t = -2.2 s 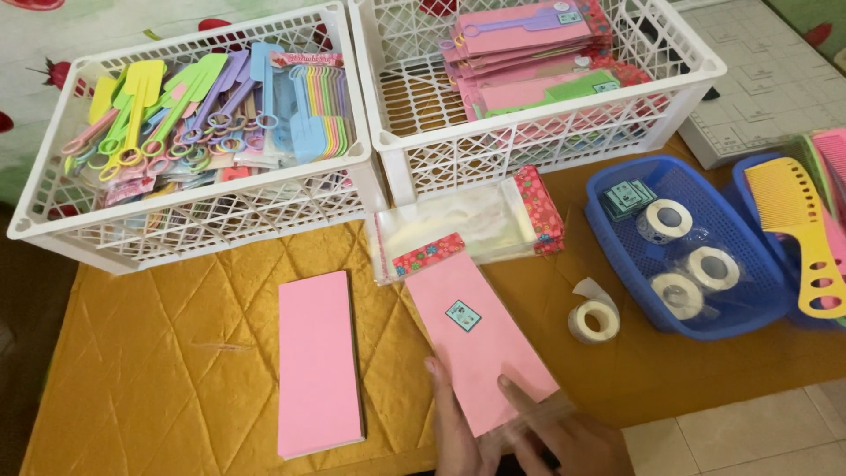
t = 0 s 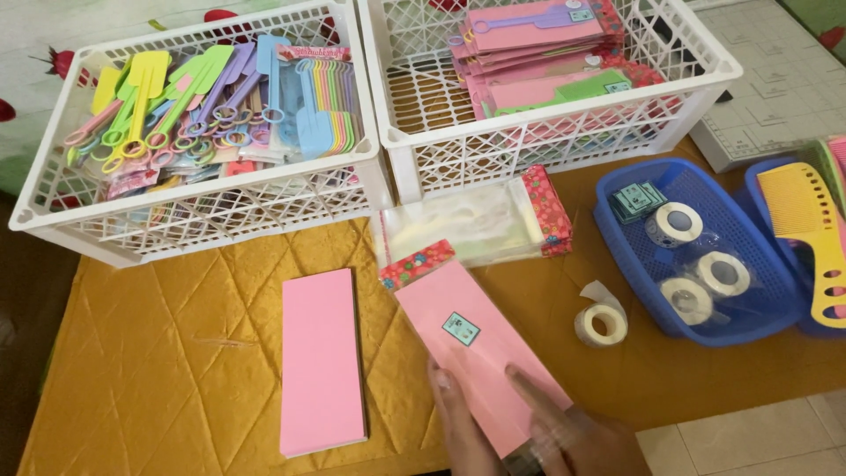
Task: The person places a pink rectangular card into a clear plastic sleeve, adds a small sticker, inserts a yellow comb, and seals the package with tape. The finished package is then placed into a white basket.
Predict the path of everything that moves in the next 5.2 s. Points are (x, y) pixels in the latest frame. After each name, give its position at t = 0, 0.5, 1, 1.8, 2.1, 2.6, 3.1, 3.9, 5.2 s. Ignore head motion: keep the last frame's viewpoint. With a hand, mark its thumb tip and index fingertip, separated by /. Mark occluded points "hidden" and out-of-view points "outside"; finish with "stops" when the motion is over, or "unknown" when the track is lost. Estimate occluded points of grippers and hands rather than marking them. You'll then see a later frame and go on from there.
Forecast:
clear sleeve with pink card and sticker: (478, 346) (495, 336) (490, 329) (483, 321) (481, 307) (481, 304) (480, 300) (483, 264) (483, 264)
left hand: (440, 376)/(442, 334) (447, 364)/(466, 331) (469, 351)/(459, 320) (467, 351)/(439, 311) (467, 362)/(439, 322) (468, 365)/(446, 325) (470, 360)/(435, 323) (477, 361)/(460, 329) (699, 356)/(700, 326)
right hand: (540, 429)/(517, 375) (537, 427)/(523, 384) (555, 427)/(531, 395) (540, 376)/(537, 342) (530, 372)/(531, 330) (527, 369)/(524, 326) (524, 355)/(523, 317) (551, 379)/(546, 343) outside

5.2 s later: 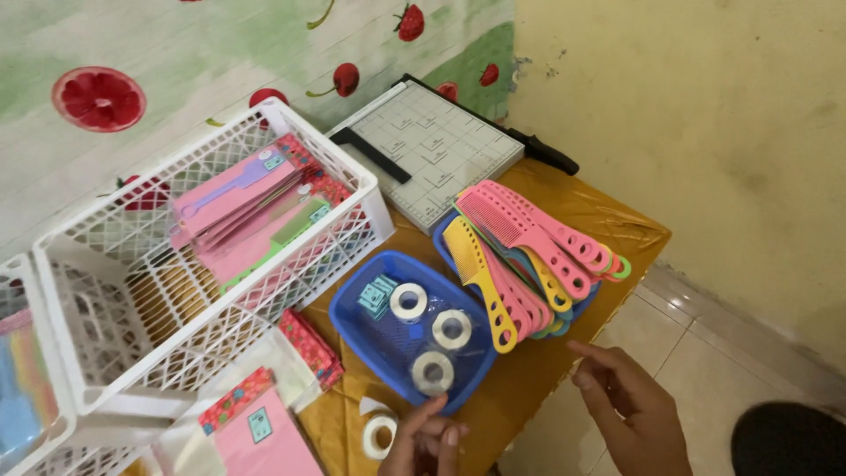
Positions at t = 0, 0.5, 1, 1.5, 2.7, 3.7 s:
yellow comb: (481, 280) (481, 280) (481, 280) (481, 280) (432, 403) outside
left hand: (451, 428)/(444, 398) (482, 381)/(477, 352) (460, 382)/(454, 356) (444, 393)/(440, 370) (379, 444)/(404, 409) outside
right hand: (583, 376)/(569, 346) (583, 347)/(578, 316) (493, 365)/(522, 318) (502, 344)/(521, 317) outside outside

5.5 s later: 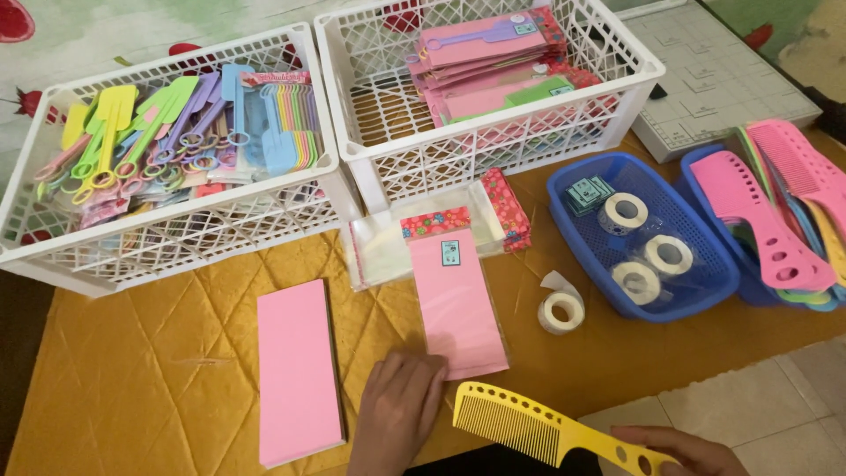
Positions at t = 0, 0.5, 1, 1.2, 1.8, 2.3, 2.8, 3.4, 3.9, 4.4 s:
clear sleeve with pink card and sticker: (453, 296) (456, 292) (453, 286) (449, 284) (458, 296) (465, 311) (458, 337) stops
yellow comb: hidden hidden (522, 391) (518, 385) (509, 369) (493, 356) (492, 375) (483, 376) (472, 368) (467, 355)
left hand: (442, 371)/(443, 369) (455, 377)/(454, 362) (462, 381)/(459, 366) (460, 379)/(456, 365) (479, 393)/(478, 381) (493, 419)/(491, 400) (415, 321)/(401, 297) (415, 319)/(416, 302) stops

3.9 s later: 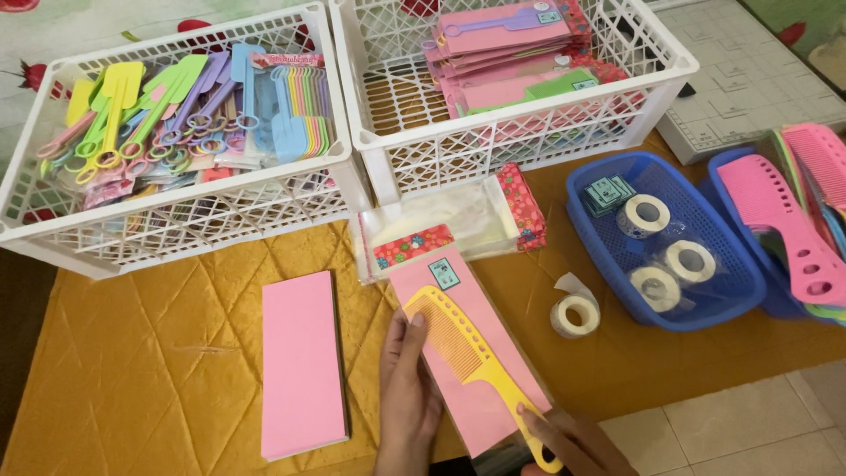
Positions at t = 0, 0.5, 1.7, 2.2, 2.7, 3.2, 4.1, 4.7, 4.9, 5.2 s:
clear sleeve with pink card and sticker: (463, 338) (464, 337) (459, 332) (459, 334) (454, 329) (455, 328) (450, 320) stops
yellow comb: (481, 369) (475, 354) (470, 353) (466, 342) (460, 339) (457, 335) (458, 326) stops
left hand: (422, 318)/(425, 301) (424, 317)/(430, 299) (423, 319)/(432, 297) (425, 320)/(440, 303) (424, 317)/(438, 299) (444, 322)/(441, 296) (443, 328)/(392, 282) (446, 336)/(377, 285) (445, 335)/(380, 283) (448, 339)/(396, 284)
right hand: (525, 458)/(524, 411) (521, 436)/(518, 407) (522, 433)/(539, 434) (526, 438)/(525, 393) (517, 437)/(523, 388) (512, 429)/(507, 397) (524, 416)/(514, 384) (514, 421)/(505, 378) (517, 420)/(502, 381) (516, 412)/(498, 378)

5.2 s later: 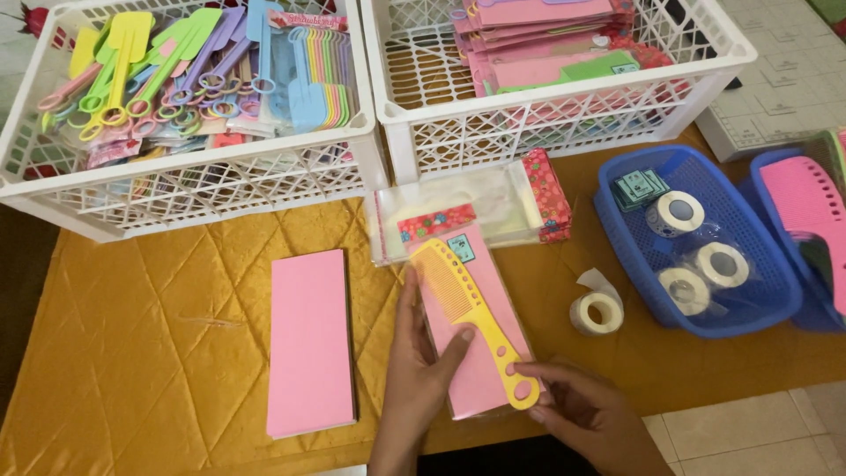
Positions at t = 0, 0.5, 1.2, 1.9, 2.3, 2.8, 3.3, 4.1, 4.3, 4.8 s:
yellow comb: (475, 316) (463, 312) (461, 310) (465, 309) (470, 310) (464, 310) (467, 308) (454, 314) stops
left hand: (467, 331)/(414, 270) (468, 330)/(408, 274) (496, 380)/(485, 330) (474, 367)/(444, 313) (460, 341)/(417, 301) (453, 340)/(447, 322) (451, 343)/(443, 324) (456, 341)/(447, 319) (452, 343)/(442, 320) (449, 344)/(440, 319)
right hand: (531, 409)/(514, 373) (521, 403)/(509, 359) (522, 390)/(502, 350) (560, 387)/(549, 361) (524, 406)/(543, 371) (530, 401)/(548, 348) (551, 380)/(543, 380) (515, 397)/(522, 421) (515, 403)/(514, 416) (517, 412)/(512, 415)

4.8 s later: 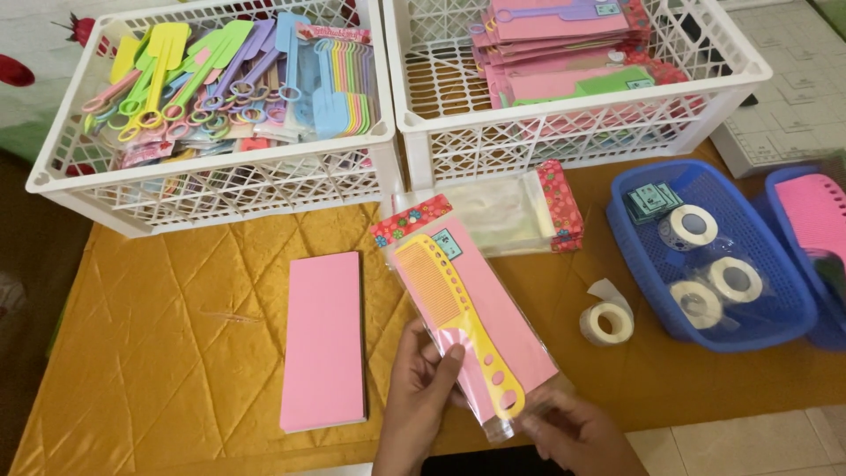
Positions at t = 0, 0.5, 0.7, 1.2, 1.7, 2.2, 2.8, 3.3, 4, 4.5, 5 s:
yellow comb: (461, 319) (478, 316) (474, 310) (479, 310) (481, 321) (480, 321) (478, 318) (475, 313) stops
left hand: (459, 348)/(451, 323) (459, 350)/(452, 323) (457, 349)/(448, 321) (459, 346)/(454, 321) (459, 345)/(434, 292) (462, 351)/(430, 291) (460, 346)/(444, 293) (461, 343)/(445, 291) (471, 342)/(440, 286) (469, 340)/(440, 286) (427, 357)/(441, 320)
right hand: (524, 419)/(519, 422) (551, 396)/(553, 420) (553, 389)/(544, 394) (551, 394)/(550, 349) (549, 398)/(550, 350) (547, 401)/(547, 352) (537, 413)/(531, 366) (529, 409)/(520, 387) (544, 410)/(519, 386) (526, 410)/(520, 385) (524, 404)/(517, 373)

